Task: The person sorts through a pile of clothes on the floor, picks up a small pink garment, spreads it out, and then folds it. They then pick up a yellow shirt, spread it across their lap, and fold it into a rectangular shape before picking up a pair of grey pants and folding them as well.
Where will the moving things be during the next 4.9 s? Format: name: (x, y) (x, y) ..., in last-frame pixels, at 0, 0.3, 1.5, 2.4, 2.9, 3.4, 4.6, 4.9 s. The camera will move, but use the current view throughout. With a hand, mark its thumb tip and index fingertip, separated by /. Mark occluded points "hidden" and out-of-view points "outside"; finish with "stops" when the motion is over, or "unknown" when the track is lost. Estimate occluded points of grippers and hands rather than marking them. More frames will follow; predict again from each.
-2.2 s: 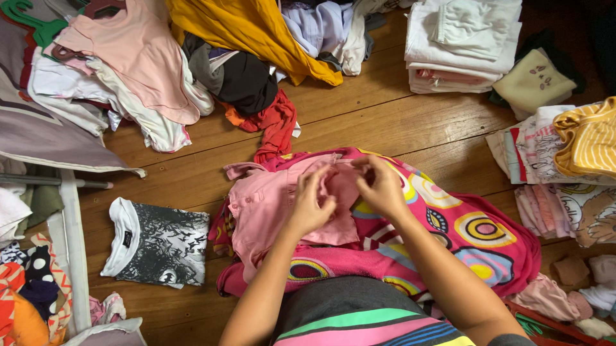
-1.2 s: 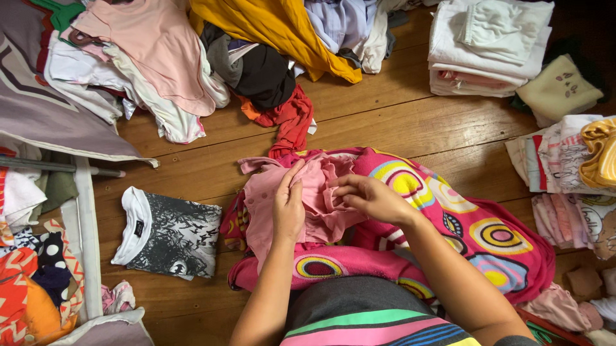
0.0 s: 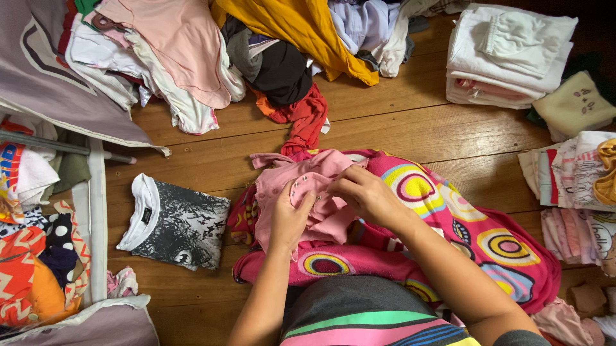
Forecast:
left hand: (314, 195)/(312, 184) (303, 185)/(305, 177) (312, 193)/(313, 184) (321, 197)/(323, 190) (313, 193)/(317, 191) (322, 197)/(323, 191) (324, 198)/(325, 190) (332, 205)/(325, 194)

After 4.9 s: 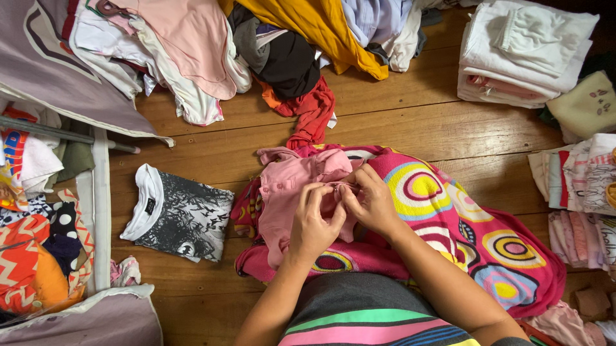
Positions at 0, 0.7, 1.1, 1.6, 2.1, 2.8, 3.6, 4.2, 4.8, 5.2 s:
small pink buttoned garment: (300, 185) (299, 187) (299, 186) (300, 187) (303, 190) (308, 200) (367, 128) (372, 181) (366, 113) (361, 125)
left hand: (337, 202)/(331, 190) (330, 196)/(326, 191) (331, 200)/(326, 195) (336, 203)/(329, 200) (329, 201)/(325, 193) (275, 206)/(244, 195) (313, 143)/(312, 85) (329, 197)/(387, 181) (298, 118)/(289, 108) (295, 85)/(274, 82)
right hand: (342, 187)/(346, 185) (342, 188)/(337, 185) (342, 190)/(339, 188) (339, 198)/(341, 191) (348, 186)/(352, 180) (344, 210)/(345, 191) (456, 132)/(479, 104) (409, 190)/(391, 97) (431, 101)/(439, 98) (448, 81)/(455, 75)

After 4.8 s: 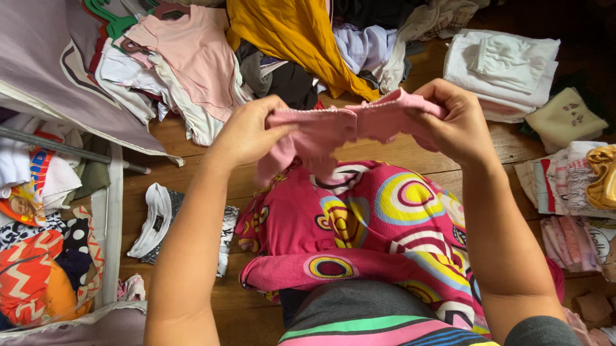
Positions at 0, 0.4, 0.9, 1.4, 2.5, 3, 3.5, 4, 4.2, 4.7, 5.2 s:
small pink buttoned garment: (351, 125) (347, 135) (355, 125) (346, 127) (335, 141) (338, 141) (327, 133) (356, 148) (370, 148) (410, 217) (404, 203)
left hand: (293, 131)/(285, 123) (290, 103)/(272, 100) (282, 120)/(296, 119) (298, 126)/(299, 83) (315, 123)/(295, 112) (316, 135)/(303, 75) (321, 85)/(304, 48) (354, 130)/(345, 59) (373, 137)/(364, 62) (394, 225)/(409, 216) (394, 209)/(372, 182)
right hand: (406, 113)/(413, 111) (418, 96)/(424, 91) (417, 97)/(431, 70) (409, 102)/(388, 73) (372, 128)/(370, 111) (381, 111)/(347, 74) (322, 92)/(322, 50) (379, 153)/(375, 62) (374, 154)/(365, 131) (414, 274)/(389, 247) (416, 203)/(441, 187)

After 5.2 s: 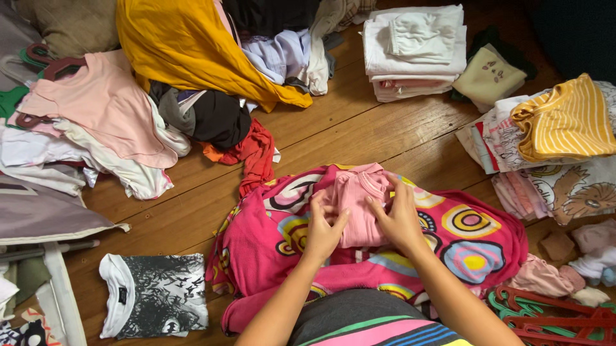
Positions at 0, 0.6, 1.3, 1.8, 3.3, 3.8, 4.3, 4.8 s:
small pink buttoned garment: (359, 205) (356, 206) (564, 127) (565, 133) hidden hidden hidden hidden
yellow printed T-shirt: (188, 48) (188, 48) (188, 48) (188, 48) (187, 46) (180, 56) (201, 92) (200, 89)
left hand: (351, 214)/(325, 191) (353, 203)/(337, 190) (396, 195)/(392, 168) (385, 209)/(386, 199) (247, 202)/(250, 194) (272, 147)/(224, 130) (263, 167)/(271, 161) (281, 186)/(285, 183)
right hand: (370, 202)/(389, 178) (359, 207)/(367, 181) (601, 129)/outside (533, 118)/(540, 109) (279, 130)/(273, 119) (244, 90)/(237, 89) (277, 74)/(266, 33) (286, 181)/(285, 179)

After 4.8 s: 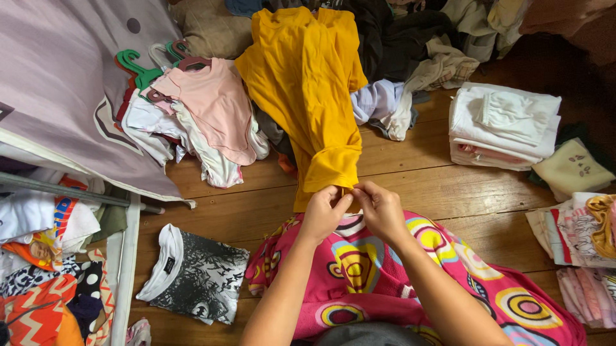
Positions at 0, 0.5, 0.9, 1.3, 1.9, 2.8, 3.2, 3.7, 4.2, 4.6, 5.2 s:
yellow printed T-shirt: (313, 96) (331, 134) (404, 156) (354, 150) (376, 174) (322, 190) (367, 204) (384, 213) (380, 204) (361, 205) (368, 202)
left hand: (349, 195)/(352, 194) (231, 153)/(232, 147) (330, 132)/(303, 102) (345, 168)/(371, 161) (376, 206)/(379, 178) (271, 179)/(292, 165) (297, 176)/(304, 170) (347, 183)/(349, 159) (326, 194)/(313, 145) (307, 185)/(309, 160) (346, 217)/(356, 200)
right hand: (356, 191)/(356, 190) (460, 151)/(439, 146) (532, 204)/(511, 167) (367, 187)/(385, 160) (409, 201)/(399, 183) (382, 190)/(370, 178) (394, 172)/(374, 162) (398, 181)/(387, 150) (409, 174)/(402, 143) (363, 224)/(356, 209) (351, 194)/(353, 193)

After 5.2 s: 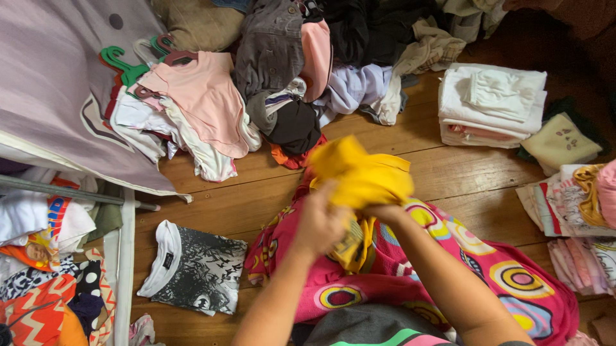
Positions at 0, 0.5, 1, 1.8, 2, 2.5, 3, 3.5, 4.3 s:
yellow printed T-shirt: (358, 190) (328, 208) (327, 212) (312, 199) (314, 207) (315, 222) (310, 209) (326, 204) (340, 182)
left hand: (341, 207)/(350, 190) (285, 186)/(310, 174) (308, 221)/(312, 199) (236, 188)/(277, 166) (224, 203)/(265, 172) (285, 241)/(293, 217) (240, 232)/(256, 193) (279, 198)/(302, 187) (292, 186)/(310, 173)
right hand: (346, 185)/(348, 184) (353, 198)/(358, 173) (343, 191)/(345, 179) (361, 172)/(345, 171) (379, 159)/(358, 160) (335, 215)/(337, 217) (380, 145)/(380, 151) (330, 215)/(326, 205) (370, 168)/(359, 166)

